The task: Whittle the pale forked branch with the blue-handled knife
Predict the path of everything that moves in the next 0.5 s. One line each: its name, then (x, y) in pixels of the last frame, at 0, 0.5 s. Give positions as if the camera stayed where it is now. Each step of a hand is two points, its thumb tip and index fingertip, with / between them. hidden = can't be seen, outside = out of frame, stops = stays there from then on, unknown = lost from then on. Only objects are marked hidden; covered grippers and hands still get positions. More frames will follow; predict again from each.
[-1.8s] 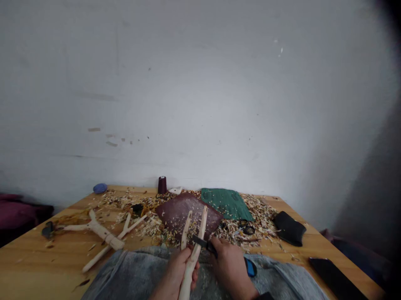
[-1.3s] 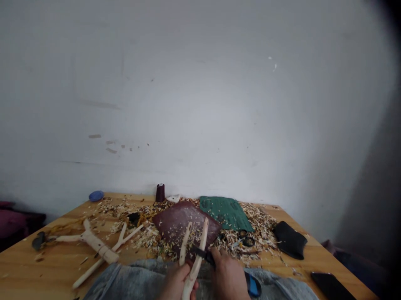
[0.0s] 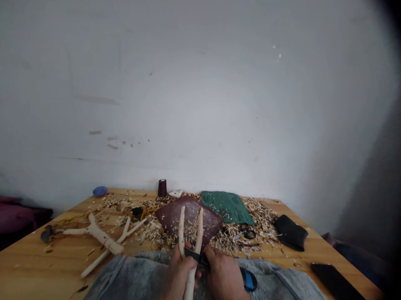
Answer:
blue-handled knife: (211, 263) (221, 249)
right hand: (214, 265)/(207, 259) (226, 254)/(219, 250)

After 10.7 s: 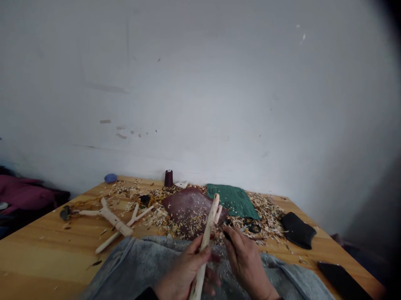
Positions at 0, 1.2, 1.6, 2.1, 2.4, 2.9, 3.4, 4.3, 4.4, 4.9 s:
pale forked branch: (204, 248) (197, 247) (196, 248) (197, 248) (197, 248) (196, 248) (199, 245) (202, 246) (201, 247) (200, 243)
blue-handled knife: (229, 238) (216, 246) (212, 249) (213, 250) (213, 249) (213, 251) (212, 250) (217, 252) (216, 251) (223, 243)
left hand: (214, 248)/(214, 238) (202, 266)/(208, 229) (201, 265)/(206, 231) (201, 263)/(206, 231) (202, 261)/(207, 230) (206, 258)/(207, 232) (205, 264)/(205, 230) (205, 268)/(204, 228) (204, 268)/(204, 228) (208, 238)/(210, 239)
right hand: (227, 238)/(221, 229) (215, 247)/(213, 250) (212, 251)/(207, 250) (212, 251)/(209, 253) (213, 251)/(207, 250) (212, 251)/(206, 251) (212, 251)/(206, 245) (213, 252)/(205, 247) (214, 252)/(205, 245) (223, 243)/(216, 234)

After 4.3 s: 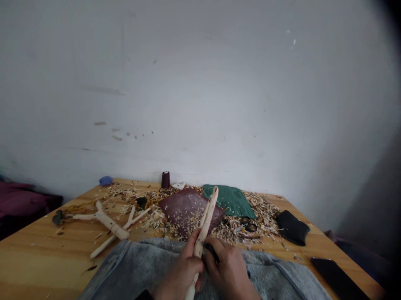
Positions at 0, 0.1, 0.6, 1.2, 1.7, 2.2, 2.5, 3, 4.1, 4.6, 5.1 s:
pale forked branch: (199, 247) (198, 247) (197, 244) (199, 245) (201, 244) (201, 247) (200, 248) (203, 249) (203, 252) (197, 259) (196, 260)
blue-handled knife: (214, 253) (213, 252) (220, 242) (217, 245) (215, 246) (215, 248) stops
left hand: (202, 269)/(201, 229) (201, 269)/(201, 229) (205, 238)/(207, 240) (209, 246)/(209, 248) (207, 247)/(209, 244) (209, 250)/(210, 242) (209, 252)/(210, 249) (210, 254)/(212, 249) (208, 263)/(211, 257) (207, 261)/(208, 255) (208, 253)/(206, 258)
right hand: (210, 252)/(202, 247) (211, 253)/(202, 245) (220, 242)/(212, 234) (220, 246)/(210, 233) (219, 246)/(209, 235) (215, 251)/(209, 241) (213, 253)/(208, 242) (219, 249)/(211, 241) stops

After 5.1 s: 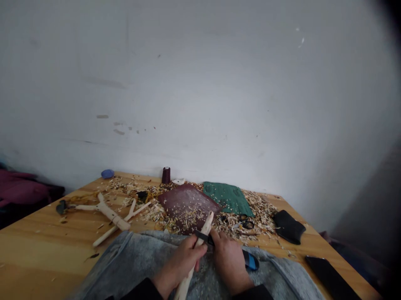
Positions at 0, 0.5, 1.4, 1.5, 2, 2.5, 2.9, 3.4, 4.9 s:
pale forked branch: (194, 253) (193, 259) stops
left hand: (206, 247)/(204, 251) (209, 244)/(205, 255) (211, 249)/(205, 261) (210, 247)/(205, 263) (208, 246)/(207, 259) (208, 244)/(200, 267) (207, 244)/(202, 260) (206, 241)/(203, 257) (206, 243)/(205, 255)

